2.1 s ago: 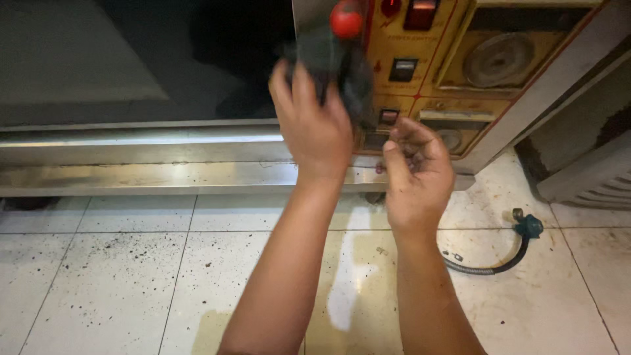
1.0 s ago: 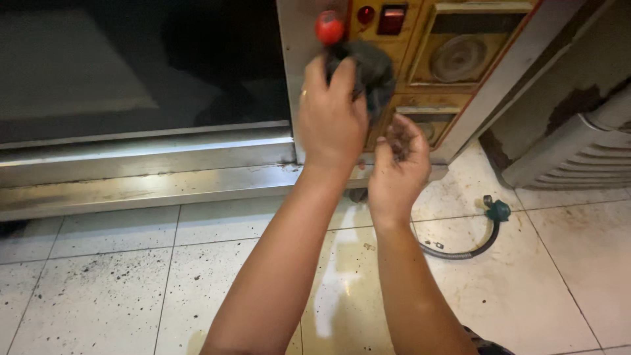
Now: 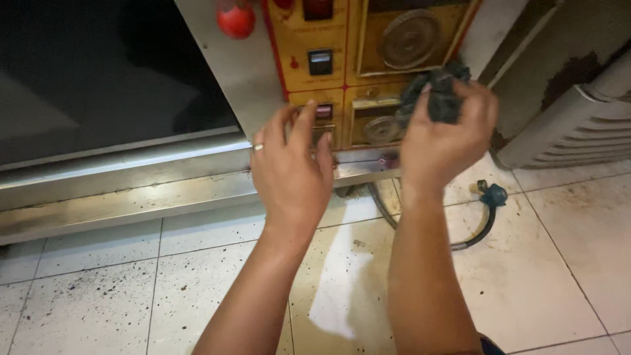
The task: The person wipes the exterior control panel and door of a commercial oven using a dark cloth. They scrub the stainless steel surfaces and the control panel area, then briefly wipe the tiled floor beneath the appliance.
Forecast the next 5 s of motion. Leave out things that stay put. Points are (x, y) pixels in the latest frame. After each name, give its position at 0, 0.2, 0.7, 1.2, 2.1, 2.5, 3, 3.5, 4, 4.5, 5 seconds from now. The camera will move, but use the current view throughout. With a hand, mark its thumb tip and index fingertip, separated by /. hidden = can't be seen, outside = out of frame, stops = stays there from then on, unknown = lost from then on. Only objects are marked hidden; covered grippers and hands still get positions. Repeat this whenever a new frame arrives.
dark cleaning cloth: (434, 97) (356, 103) (430, 97) (365, 127) (359, 131) (413, 134) (404, 132) (436, 94) outside outside outside
left hand: (323, 139)/(309, 105) (338, 144)/(325, 108) (329, 142)/(309, 106) (322, 155)/(308, 119) (314, 155)/(304, 128) (335, 152)/(325, 127) (365, 140)/(371, 121) (377, 90)/(363, 55) (367, 51)/(359, 10) (370, 33)/outside (385, 40)/outside
right hand: (430, 88)/(447, 85) (352, 102)/(371, 97) (424, 90)/(442, 86) (357, 135)/(369, 125) (356, 131)/(369, 119) (406, 125)/(423, 118) (416, 126)/(432, 120) (442, 72)/(466, 62) outside outside outside

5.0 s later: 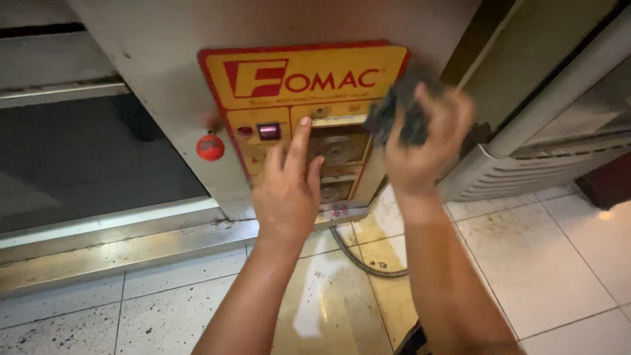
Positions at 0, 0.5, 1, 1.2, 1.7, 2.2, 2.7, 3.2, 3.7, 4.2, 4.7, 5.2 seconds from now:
dark cleaning cloth: (404, 110) (428, 77) (234, 81) (302, 99) (143, 73) (176, 148) (195, 192) (245, 215) (242, 220) (240, 219) (245, 207) (254, 165)
left hand: (319, 160)/(305, 120) (317, 166)/(301, 125) (249, 170)/(221, 139) (224, 175)/(189, 146) (212, 201)/(173, 168) (190, 202)/(155, 169) (183, 219)/(171, 182) (184, 227)/(184, 181) (195, 225)/(185, 179) (194, 225)/(184, 174) (191, 226)/(182, 174) (191, 223)/(178, 176)
right hand: (403, 111)/(420, 94) (430, 68)/(452, 56) (260, 92)/(255, 60) (286, 83)/(297, 61) (172, 92)/(142, 66) unknown

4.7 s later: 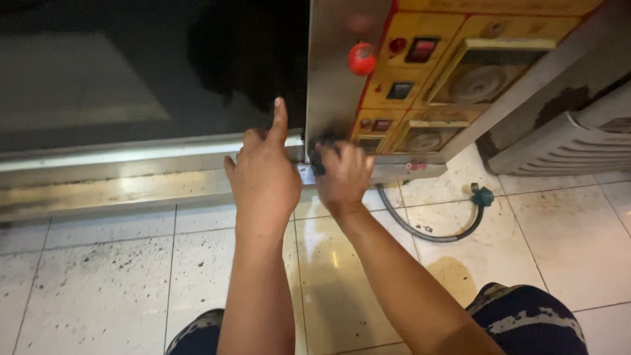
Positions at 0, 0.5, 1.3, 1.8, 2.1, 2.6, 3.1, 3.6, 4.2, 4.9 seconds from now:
dark cleaning cloth: (323, 152) (367, 99) (372, 83) (399, 34) (431, 33) (403, 88) (461, 22) outside (575, 4) outside
left hand: (281, 163)/(279, 101) (281, 160)/(273, 103) (293, 156)/(272, 108) (309, 157)/(270, 104) (311, 154)/(268, 103) (313, 151)/(269, 102) (314, 148)/(267, 98) (318, 147)/(272, 97) (403, 118)/(403, 67) outside
right hand: (325, 156)/(322, 135) (364, 105)/(376, 80) (381, 97)/(378, 62) (415, 55)/(423, 15) (435, 40)/(452, 5) (409, 97)/(413, 76) (454, 29)/outside outside outside outside

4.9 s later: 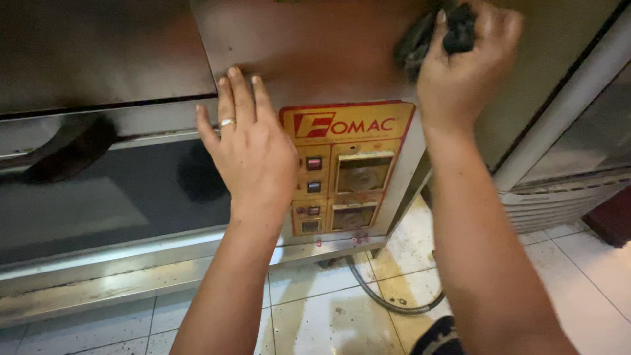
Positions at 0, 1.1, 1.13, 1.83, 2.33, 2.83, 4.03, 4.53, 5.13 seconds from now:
dark cleaning cloth: (438, 39) (252, 67) (273, 66) (278, 98) (253, 121) (252, 108) (363, 196) (355, 201) (422, 171)
left hand: (269, 121)/(252, 79) (190, 58)/outside (179, 45)/outside (165, 5)/outside (207, 92)/(197, 50) (220, 150)/(211, 118) (313, 200)/(295, 183) (316, 214)/(298, 195) (356, 235)/(340, 217)
right hand: (434, 18)/(452, 4) (258, 67)/(253, 45) (278, 71)/(273, 48) (270, 103)/(259, 82) (255, 126)/(246, 120) (262, 113)/(256, 109) (361, 198)/(365, 182) (363, 192)/(386, 183) (423, 164)/(436, 152)

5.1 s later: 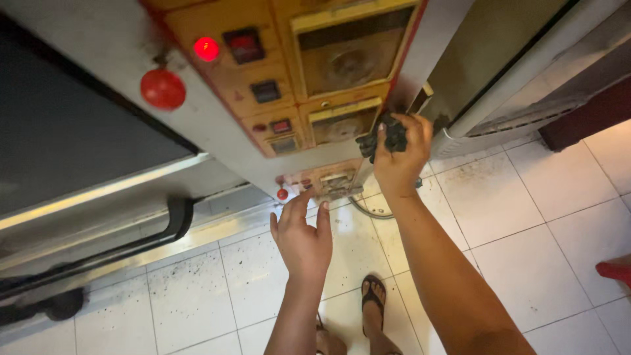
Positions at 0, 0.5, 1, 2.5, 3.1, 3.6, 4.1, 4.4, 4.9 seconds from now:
dark cleaning cloth: (383, 138) (424, 77) (436, 48) (448, 13) outside (238, 6) (186, 9) (183, 16) outside
left hand: (325, 204)/(312, 189) (366, 165)/(353, 147) (369, 150)/(355, 131) (362, 138)/(345, 112) (262, 150)/(240, 120) (187, 148)/(165, 116) (133, 148)/(105, 118) (113, 147)/(85, 116) (121, 152)/(91, 121)
right hand: (384, 131)/(396, 120) (422, 82)/(439, 68) (432, 56)/(452, 28) (443, 14)/outside outside (231, 12)/outside (149, 42)/outside (181, 23)/outside (223, 5)/outside

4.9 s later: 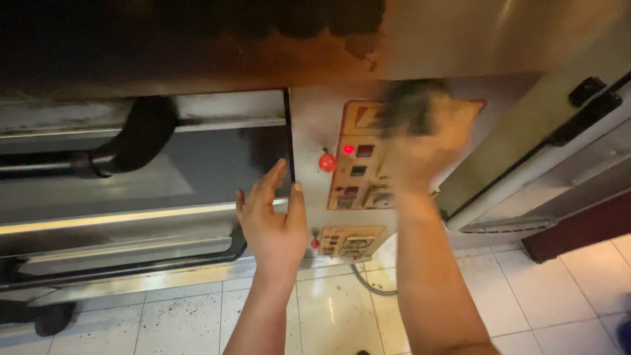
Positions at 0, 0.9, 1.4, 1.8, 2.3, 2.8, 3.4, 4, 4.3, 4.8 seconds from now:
dark cleaning cloth: (410, 108) (336, 113) (332, 113) (339, 122) (363, 126) (418, 159) (415, 160) (339, 132) (322, 151) (313, 146)
left hand: (296, 188)/(284, 164) (302, 191)/(290, 165) (297, 184)/(281, 159) (266, 174)/(249, 147) (307, 168)/(298, 140) (323, 186)/(313, 160) (336, 197)/(320, 172) (320, 195)/(304, 176) (302, 189)/(286, 171) (291, 176)/(280, 161)
right hand: (398, 112)/(416, 95) (341, 122)/(348, 100) (333, 120)/(340, 106) (329, 121)/(342, 111) (359, 136)/(361, 117) (418, 151)/(431, 139) (411, 155)/(427, 143) (333, 135)/(339, 115) (319, 161)/(313, 140) (312, 153)/(303, 135)

